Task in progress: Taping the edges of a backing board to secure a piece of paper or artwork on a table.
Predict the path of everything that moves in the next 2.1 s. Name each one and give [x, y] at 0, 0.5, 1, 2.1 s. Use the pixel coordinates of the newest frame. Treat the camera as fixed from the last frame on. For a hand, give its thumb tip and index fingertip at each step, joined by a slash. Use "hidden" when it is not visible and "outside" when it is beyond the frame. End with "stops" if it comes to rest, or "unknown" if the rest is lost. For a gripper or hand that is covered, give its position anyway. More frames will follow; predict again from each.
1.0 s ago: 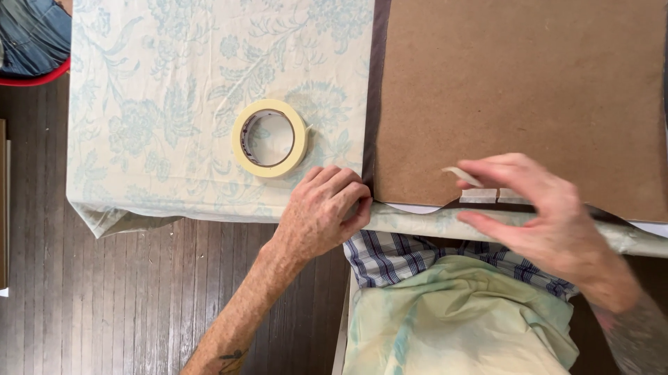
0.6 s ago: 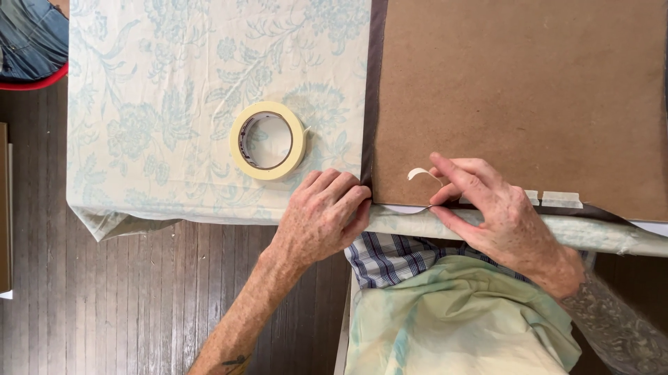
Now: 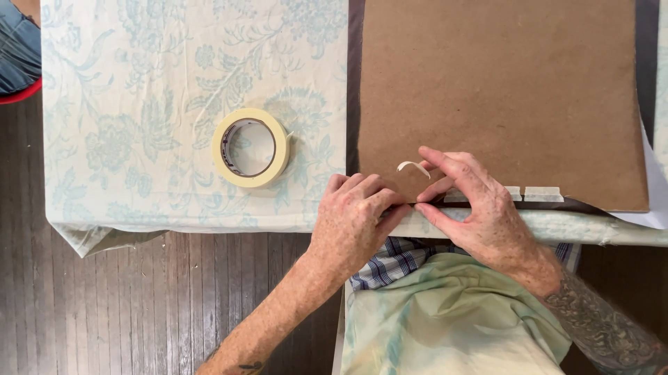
short strip of masking tape: [412, 165] [415, 157] [455, 194] [428, 206]
left hand: [412, 207]/[398, 204] [401, 201]/[384, 208] [392, 200]/[385, 207] [395, 201]/[392, 201]
right hand: [421, 205]/[420, 152] [427, 198]/[431, 145] [465, 197]/[462, 182] [429, 202]/[430, 201]

